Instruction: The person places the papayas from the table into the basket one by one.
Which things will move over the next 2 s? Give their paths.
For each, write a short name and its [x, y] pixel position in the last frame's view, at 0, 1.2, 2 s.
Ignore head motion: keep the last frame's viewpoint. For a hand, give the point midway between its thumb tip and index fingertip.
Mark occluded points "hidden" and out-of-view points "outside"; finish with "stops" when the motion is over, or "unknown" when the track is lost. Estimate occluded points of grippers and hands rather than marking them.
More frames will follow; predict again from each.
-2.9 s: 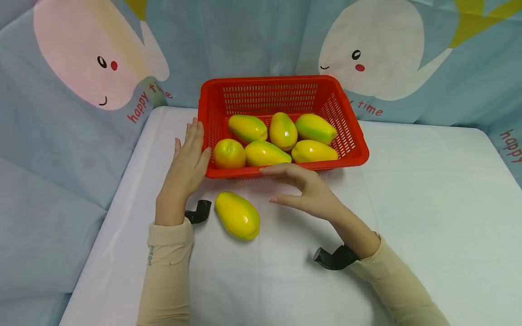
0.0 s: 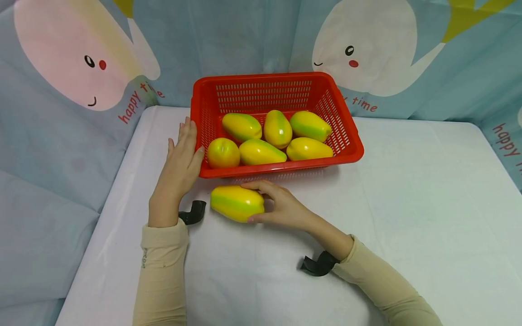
yellow-green papaya: [237, 204] [248, 191] hidden
right hand: [238, 205] [256, 194] unknown

